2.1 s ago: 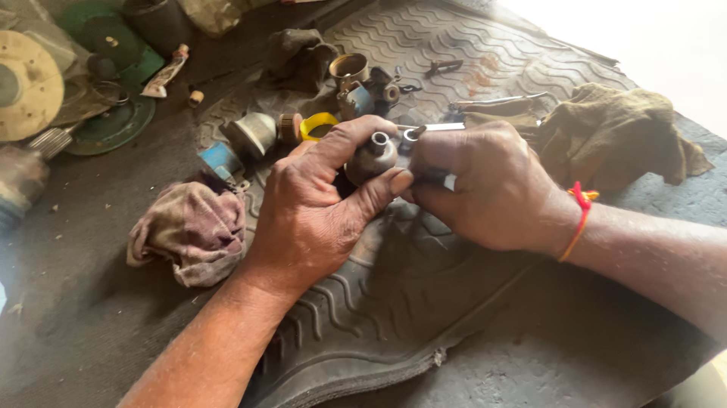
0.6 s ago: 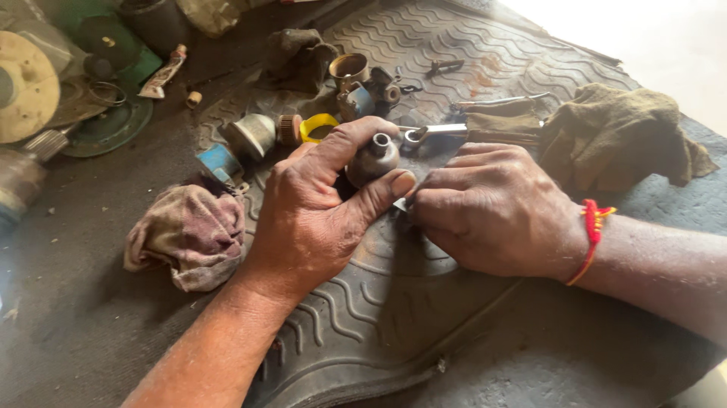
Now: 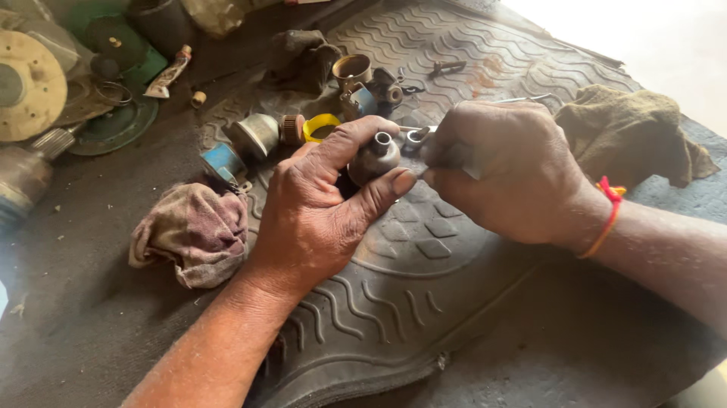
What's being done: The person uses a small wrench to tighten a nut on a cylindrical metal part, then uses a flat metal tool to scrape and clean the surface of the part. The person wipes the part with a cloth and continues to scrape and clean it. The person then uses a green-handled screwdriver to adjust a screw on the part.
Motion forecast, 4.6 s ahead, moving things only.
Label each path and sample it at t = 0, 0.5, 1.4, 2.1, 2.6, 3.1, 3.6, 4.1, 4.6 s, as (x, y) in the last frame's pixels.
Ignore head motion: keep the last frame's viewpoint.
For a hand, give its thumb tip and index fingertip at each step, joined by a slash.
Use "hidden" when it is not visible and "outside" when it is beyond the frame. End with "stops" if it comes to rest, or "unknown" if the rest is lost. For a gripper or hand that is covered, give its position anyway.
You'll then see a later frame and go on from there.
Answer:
right hand: (431, 176)/(434, 152) (435, 195)/(413, 159) (420, 182)/(434, 170) (417, 179)/(428, 168) (424, 191)/(433, 179) (423, 184)/(431, 170) (421, 185)/(429, 171) (427, 190)/(432, 175) (427, 191)/(433, 176)

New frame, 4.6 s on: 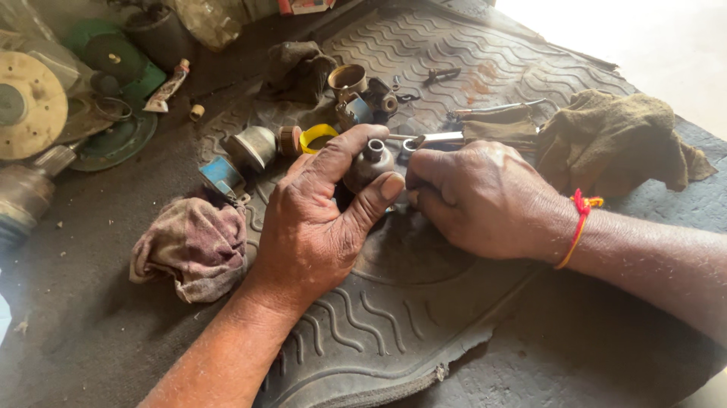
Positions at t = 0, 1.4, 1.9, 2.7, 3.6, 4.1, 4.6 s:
right hand: (419, 199)/(425, 184) (418, 196)/(422, 179) (416, 197)/(422, 177) (413, 190)/(421, 177) (410, 192)/(423, 178) (411, 193)/(420, 180) (412, 182)/(412, 172)

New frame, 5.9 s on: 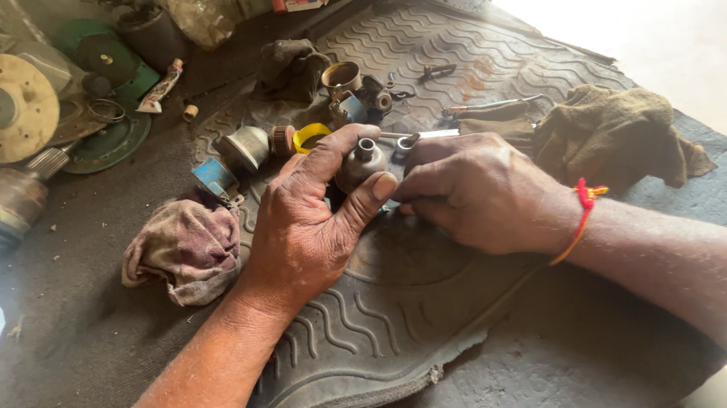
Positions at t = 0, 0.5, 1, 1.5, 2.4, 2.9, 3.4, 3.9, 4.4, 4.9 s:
cylindrical metal valve with blue connector: (362, 165) (362, 165) (364, 165) (364, 166) (361, 172) (358, 170) (361, 167) (362, 167) (361, 168) (339, 168)
left hand: (393, 183)/(372, 128) (394, 183)/(374, 129) (395, 184)/(375, 128) (392, 182)/(371, 132) (391, 189)/(376, 136) (387, 186)/(368, 134) (387, 189)/(366, 123) (388, 190)/(369, 125) (387, 188)/(370, 128) (364, 178)/(351, 133)
right hand: (410, 212)/(391, 197) (410, 217)/(387, 204) (413, 212)/(388, 201) (411, 210)/(390, 199) (406, 210)/(390, 201) (405, 209)/(384, 198) (400, 199)/(392, 176) (398, 199)/(398, 182) (398, 209)/(397, 195) (424, 140)/(426, 131)

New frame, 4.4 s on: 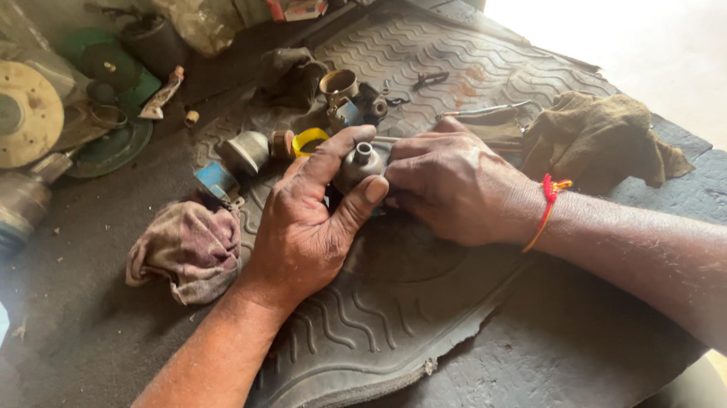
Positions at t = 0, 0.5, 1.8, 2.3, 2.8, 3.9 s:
cylindrical metal valve with blue connector: (361, 168) (340, 168) (361, 180) (365, 171) (367, 170) (370, 166)
left hand: (386, 186)/(370, 130) (364, 177)/(351, 134) (388, 196)/(371, 142) (393, 195)/(374, 131) (395, 193)/(374, 125) (396, 190)/(373, 116)
right hand: (397, 208)/(395, 195) (421, 141)/(423, 133) (414, 196)/(404, 180) (411, 195)/(408, 175) (407, 193)/(404, 175) (404, 205)/(409, 190)

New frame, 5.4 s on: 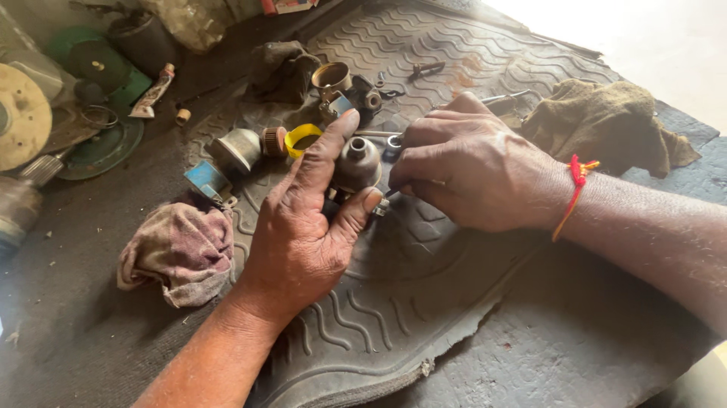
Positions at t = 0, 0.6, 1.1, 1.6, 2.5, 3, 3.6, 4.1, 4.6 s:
cylindrical metal valve with blue connector: (357, 167) (360, 164) (362, 164) (361, 163) (349, 155) (354, 163) (342, 158) (344, 162) (355, 163)
left hand: (379, 193)/(353, 113) (377, 194)/(365, 119) (377, 194)/(369, 120) (376, 193)/(368, 121) (364, 185)/(357, 114) (368, 191)/(366, 123) (359, 184)/(353, 115) (358, 188)/(355, 122) (374, 192)/(367, 127)
right hand: (413, 196)/(400, 183) (403, 200)/(394, 195) (405, 202)/(393, 196) (408, 204)/(390, 201) (411, 204)/(392, 200) (410, 209)/(386, 204) (408, 225)/(384, 219) (417, 189)/(398, 186) (415, 205)/(392, 197)

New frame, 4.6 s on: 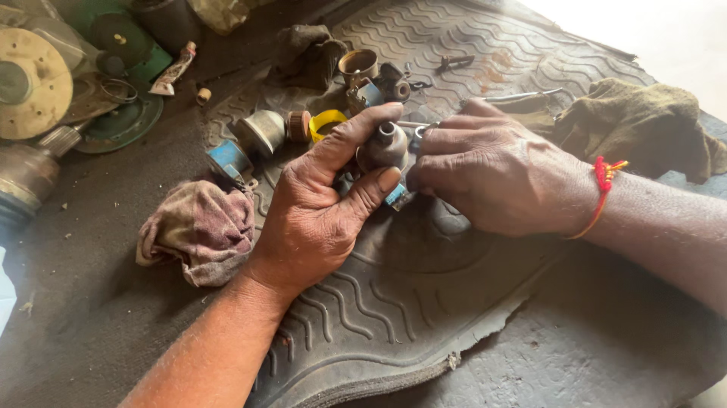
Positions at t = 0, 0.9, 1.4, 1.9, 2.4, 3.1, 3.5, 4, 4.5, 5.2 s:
cylindrical metal valve with blue connector: (383, 150) (366, 147) (379, 160) (378, 175) (372, 193) (369, 190) (364, 181) (366, 188) (368, 195) (369, 195)
small flat metal scraper blade: hidden hidden (458, 104) (456, 111) (435, 149) (420, 173) (412, 187) (415, 184) (405, 193) hidden
left hand: (400, 181)/(397, 113) (385, 173)/(376, 109) (407, 179)/(387, 129) (407, 184)/(374, 151) (404, 204)/(362, 165) (394, 199)/(375, 168) (389, 184)/(373, 158) (390, 194)/(377, 163) (391, 200)/(376, 174) (398, 199)/(379, 176)
right hand: (437, 196)/(415, 187) (439, 157)/(426, 159) (492, 97)/(477, 102) (478, 110)/(478, 110) (440, 159)/(445, 143) (411, 201)/(412, 184) (423, 196)/(418, 182) (438, 191)/(431, 175) (425, 197)/(419, 186) (434, 197)/(423, 183)

